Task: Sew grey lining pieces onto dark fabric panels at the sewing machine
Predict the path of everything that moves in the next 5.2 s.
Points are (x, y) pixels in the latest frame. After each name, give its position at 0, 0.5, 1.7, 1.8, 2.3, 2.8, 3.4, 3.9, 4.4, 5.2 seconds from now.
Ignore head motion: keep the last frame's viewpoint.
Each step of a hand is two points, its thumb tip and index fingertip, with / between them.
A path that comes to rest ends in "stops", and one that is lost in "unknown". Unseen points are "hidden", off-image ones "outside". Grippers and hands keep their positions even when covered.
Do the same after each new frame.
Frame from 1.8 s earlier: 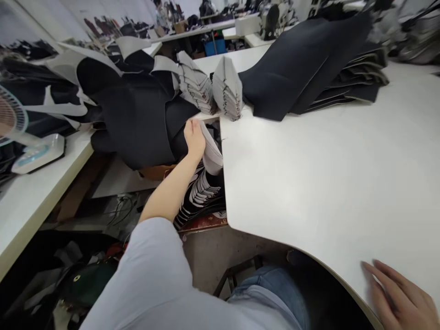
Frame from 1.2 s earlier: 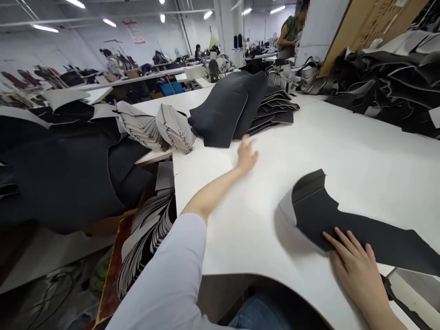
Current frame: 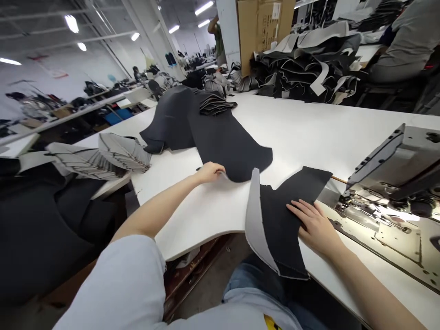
narrow black fabric panel with seamed end and grey backing: (283, 215) (279, 222) (303, 295) (303, 297) (312, 307) (315, 304) (317, 305) (313, 299) (316, 302) (310, 313)
large black fabric panel with grey backing and white strips: (227, 147) (190, 191) (251, 199) (252, 202) (257, 204) (260, 202) (261, 202) (262, 203) (261, 202) (256, 200)
left hand: (214, 172)/(225, 172) (237, 123)/(236, 137) (326, 209)/(328, 195) (325, 212)/(328, 200) (331, 219)/(333, 204) (335, 219)/(338, 204) stops
right hand: (302, 223)/(287, 208) (297, 231)/(283, 214) (301, 269)/(295, 255) (303, 267)/(296, 253) (302, 270)/(298, 266) (302, 267)/(297, 261) (302, 268)/(294, 257) (299, 267)/(294, 260) (301, 267)/(296, 258) (302, 267)/(300, 263)

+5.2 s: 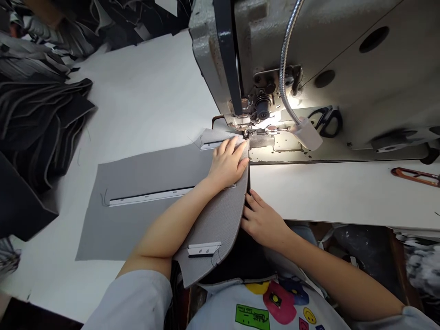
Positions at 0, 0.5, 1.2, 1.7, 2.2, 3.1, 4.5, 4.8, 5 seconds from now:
narrow black fabric panel with seamed end and grey backing: (246, 258) (240, 253) (256, 237) (256, 237) (256, 237) (250, 250) (146, 307) (163, 293) (221, 261)
large black fabric panel with grey backing and white strips: (170, 194) (181, 180) (182, 184) (182, 187) (161, 212) (171, 204) (171, 198) (197, 176) (185, 176)
long white strip with black edge: hidden hidden hidden outside (261, 217) (267, 220) (259, 224) (249, 221) hidden
right hand: (238, 219)/(237, 216) (236, 218)/(231, 217) (409, 221)/(407, 218) outside outside (270, 184)/(253, 185) (247, 199)/(242, 168) (239, 195)/(240, 164) (246, 192)/(242, 169)

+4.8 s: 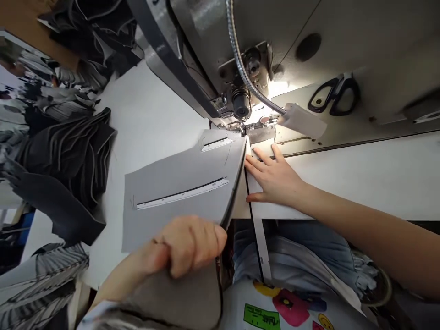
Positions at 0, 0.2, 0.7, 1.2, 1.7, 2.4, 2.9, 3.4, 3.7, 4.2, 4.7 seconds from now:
narrow black fabric panel with seamed end and grey backing: (175, 298) (229, 265) (228, 253) (228, 253) (220, 263) (243, 263) (240, 256) (246, 243) (248, 221) (239, 219) (240, 200)
large black fabric panel with grey backing and white strips: (180, 191) (182, 186) (184, 186) (186, 186) (184, 194) (186, 195) (181, 184) (182, 178) (182, 166) (183, 165) (182, 157)
left hand: (151, 277)/(174, 278) (249, 181)/(249, 154) unknown
right hand: (244, 196)/(241, 162) (251, 191)/(245, 167) (251, 190)/(242, 165) (251, 188)/(242, 164) (253, 189)/(241, 185) (251, 213)/(241, 202) (250, 227)/(233, 219) (254, 213)/(240, 209) (265, 209)/(243, 196) (264, 218)/(239, 211) (263, 196)/(240, 194)

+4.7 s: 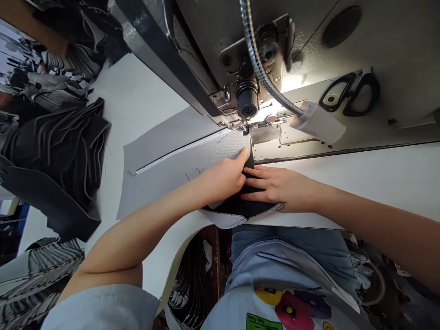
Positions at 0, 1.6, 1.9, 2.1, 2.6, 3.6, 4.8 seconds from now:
narrow black fabric panel with seamed end and grey backing: (241, 204) (237, 172) (230, 171) (230, 171) (237, 168) (248, 155) (241, 157)
large black fabric panel with grey backing and white strips: (179, 158) (177, 146) (174, 146) (171, 145) (170, 142) (176, 143) (175, 141)
left hand: (239, 174)/(244, 148) (240, 150)/(241, 144) unknown
right hand: (265, 202)/(241, 198) (240, 186)/(230, 167) (241, 186)/(230, 168) (240, 186)/(230, 168) (241, 186)/(232, 168) (227, 201)/(225, 171) (238, 206)/(227, 178)

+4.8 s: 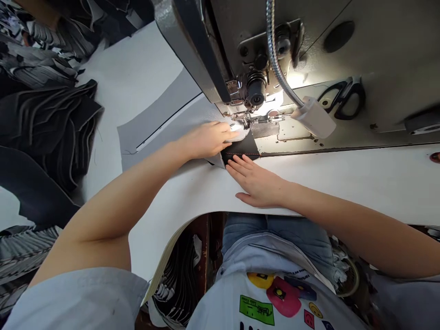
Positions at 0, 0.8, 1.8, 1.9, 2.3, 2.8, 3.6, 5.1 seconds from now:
narrow black fabric panel with seamed end and grey backing: (239, 150) (242, 152) (243, 152) (244, 152) (221, 163) (219, 159) (221, 161) (225, 155)
large black fabric panel with grey backing and white strips: (177, 128) (180, 131) (178, 128) (176, 129) (173, 131) (169, 125) (170, 129) (169, 139)
left hand: (229, 143)/(237, 138) (231, 149)/(242, 136) (229, 150)/(237, 150) (230, 150)/(237, 150) (239, 135)/(244, 137) (224, 147)/(237, 133) (229, 138)/(232, 142) (236, 128)/(236, 137)
right hand: (235, 195)/(226, 169) (224, 193)/(220, 167) (217, 191)/(219, 166) (217, 190)/(220, 168) (214, 177)/(221, 157) (216, 176)/(215, 157) (217, 176)/(215, 159) (217, 168)/(219, 158)

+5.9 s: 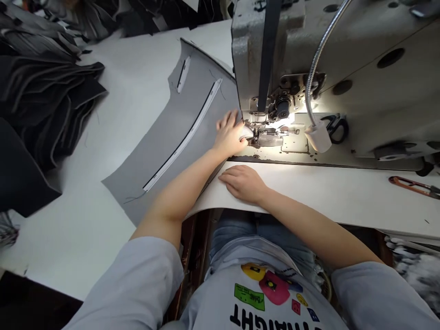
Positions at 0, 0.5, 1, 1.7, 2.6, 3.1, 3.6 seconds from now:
narrow black fabric panel with seamed end and grey backing: (163, 99) outside (140, 135) (109, 142) (115, 150) (131, 145) (150, 139)
large black fabric panel with grey backing and white strips: (180, 142) (80, 148) (142, 228) (114, 227) (121, 225) (126, 230) (131, 236)
small curved grey and black fabric piece: hidden hidden outside outside (95, 206) (193, 182) (217, 159)
left hand: (241, 140)/(246, 125) (0, 93)/(8, 97) (140, 175)/(140, 163) outside unknown
right hand: (226, 183)/(219, 180) (233, 182)/(224, 179) (196, 180)/(178, 177) (189, 180)/(171, 175) (190, 181)/(172, 174) unknown

